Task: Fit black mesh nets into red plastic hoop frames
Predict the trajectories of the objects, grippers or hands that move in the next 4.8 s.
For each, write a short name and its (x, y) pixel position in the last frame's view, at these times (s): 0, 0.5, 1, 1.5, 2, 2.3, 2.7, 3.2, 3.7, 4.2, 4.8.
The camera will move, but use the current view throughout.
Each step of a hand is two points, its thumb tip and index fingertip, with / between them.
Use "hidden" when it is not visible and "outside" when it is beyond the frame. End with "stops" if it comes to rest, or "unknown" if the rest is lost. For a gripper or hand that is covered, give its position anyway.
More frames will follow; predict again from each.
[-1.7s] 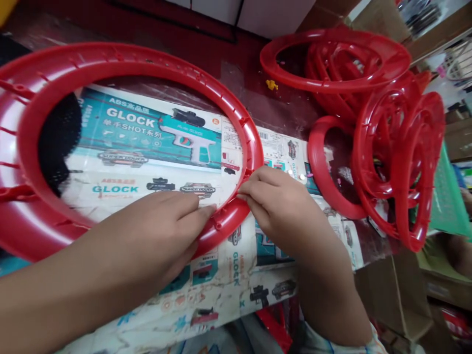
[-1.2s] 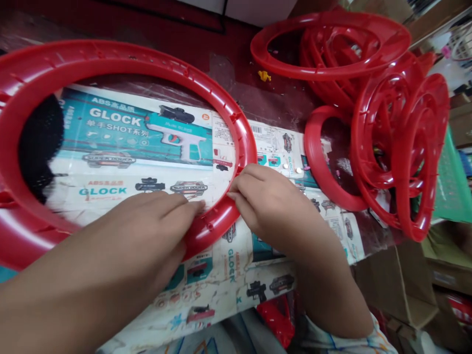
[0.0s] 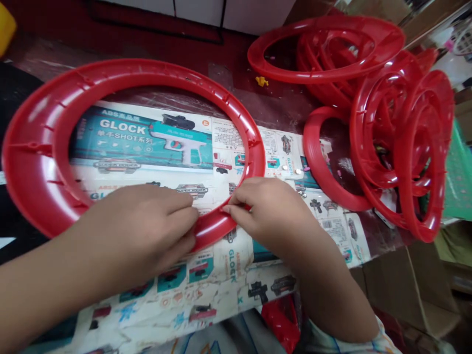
red plastic hoop frame: (134, 157) (133, 163) (131, 160) (128, 161) (139, 156) (139, 158) (138, 155) (141, 161) (137, 159) (137, 158) (143, 166)
left hand: (193, 225)/(178, 238) (196, 215)/(193, 231) (196, 223)/(186, 236) (198, 214)/(198, 229) (210, 221)/(199, 227) (209, 210)/(198, 231) (200, 213)/(183, 231) (200, 222)/(200, 232) (198, 215)/(193, 229) (197, 217)/(184, 233) (212, 219)/(208, 225)
right hand: (233, 205)/(235, 212) (241, 193)/(239, 199) (238, 193)/(239, 205) (239, 194)/(238, 205) (241, 197)/(239, 208) (240, 198)/(245, 209) (241, 194)/(239, 203) (236, 206)/(236, 217) (244, 194)/(244, 204) (240, 197)/(239, 208) (236, 209)/(236, 222)

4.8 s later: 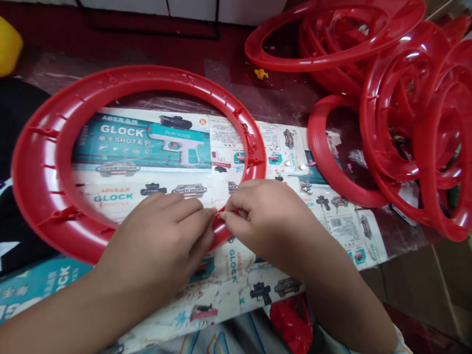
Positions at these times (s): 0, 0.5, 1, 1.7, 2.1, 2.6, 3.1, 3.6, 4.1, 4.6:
left hand: (209, 218)/(207, 224) (204, 222)/(203, 233) (203, 220)/(197, 235) (198, 219)/(193, 232) (204, 218)/(202, 224) (201, 216)/(200, 227) (194, 217)/(190, 229) (203, 212)/(198, 228) stops
right hand: (234, 208)/(235, 222) (230, 208)/(227, 220) (233, 212)/(235, 226) (243, 196)/(238, 205) (234, 207)/(236, 221) (242, 196)/(240, 205) (242, 204)/(243, 215) (242, 201)/(236, 212) (241, 194)/(238, 206) (242, 189)/(245, 204)

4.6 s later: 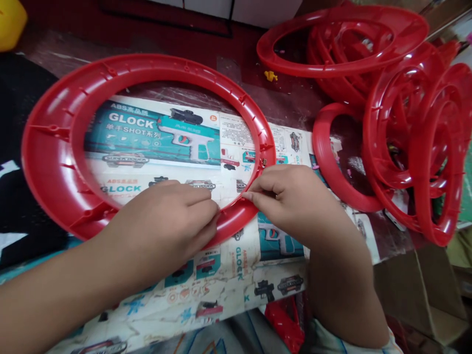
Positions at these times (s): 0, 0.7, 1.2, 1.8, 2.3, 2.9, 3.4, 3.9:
red plastic hoop frame: (149, 152) (149, 149) (148, 149) (148, 150) (151, 151) (145, 149) (158, 150) (161, 148)
left hand: (211, 211)/(204, 223) (208, 208)/(200, 221) (204, 211)/(200, 216) (205, 208)/(201, 216) (206, 207)/(197, 218) (205, 202)/(195, 216) (204, 201)/(197, 212) (206, 200)/(198, 211)
right hand: (251, 189)/(253, 203) (264, 183)/(258, 193) (262, 188)/(259, 200) (252, 176)/(255, 186) (255, 187)/(257, 195) (249, 171)/(251, 182) (256, 178)/(253, 180) (257, 178)/(259, 191)

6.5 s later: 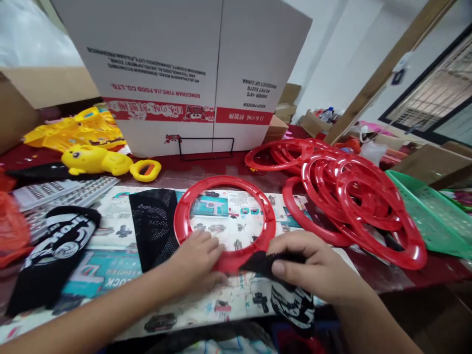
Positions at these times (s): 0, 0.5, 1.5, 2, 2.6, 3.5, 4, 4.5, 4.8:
red plastic hoop frame: (225, 224) (222, 225) (214, 228) (214, 228) (212, 228) (213, 231) stops
black mesh net with white logo: (288, 290) (249, 306) (226, 255) stops
right hand: (265, 266)/(265, 272) (240, 235)/(236, 242) (210, 190)/(216, 194) (212, 191)/(216, 194) (217, 186)/(220, 194) (221, 188)/(223, 192) (226, 187)/(226, 191) stops

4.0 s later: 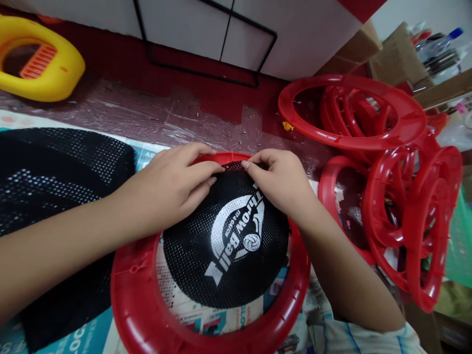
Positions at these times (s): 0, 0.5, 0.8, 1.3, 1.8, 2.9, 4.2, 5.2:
red plastic hoop frame: (211, 261) (211, 261) (210, 261) (211, 263) (212, 259) (217, 254) (214, 255) (221, 252)
left hand: (213, 177)/(222, 170) (212, 178)/(221, 172) (211, 177)/(221, 170) (237, 161)/(232, 160) (236, 167)/(228, 173) (245, 176)/(254, 174) (247, 181)/(245, 176) (246, 193)/(261, 181)
right hand: (246, 162)/(244, 170) (249, 164)/(248, 173) (249, 163)/(248, 172) (247, 163)/(250, 173) (255, 169)/(254, 173) (267, 176)/(261, 183) (266, 174)/(261, 176) (281, 187)/(273, 193)

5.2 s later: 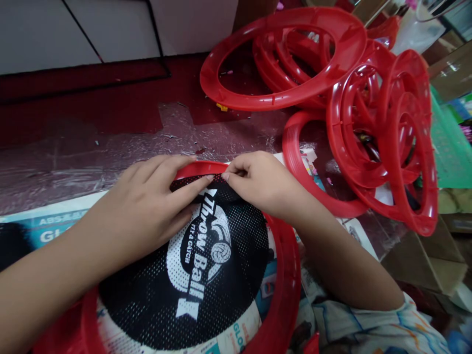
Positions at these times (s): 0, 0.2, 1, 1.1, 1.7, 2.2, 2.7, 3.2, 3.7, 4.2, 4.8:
red plastic hoop frame: (177, 283) (176, 284) (173, 282) (174, 283) (180, 289) (195, 277) (197, 274) (195, 273) (199, 270) (204, 263) (200, 264)
black mesh net with white logo: (184, 262) (185, 262) (185, 262) (185, 262) (190, 266) (197, 260) (197, 258) (195, 258) (199, 256) (206, 254) (202, 254)
left hand: (194, 200)/(209, 178) (193, 200)/(210, 178) (186, 189)/(191, 182) (187, 193)/(194, 186) (233, 183)/(235, 180) (238, 181)/(231, 187) (241, 181)/(224, 188) (240, 178)/(224, 184) unknown
right hand: (232, 175)/(226, 185) (232, 175)/(226, 184) (232, 176)/(231, 184) (233, 178)/(232, 184) (238, 186)/(242, 198) (250, 188)/(255, 199) (252, 188)/(260, 199) (256, 189)/(264, 204) (257, 194)/(263, 209) (264, 197)/(272, 213) (264, 197)/(271, 213)

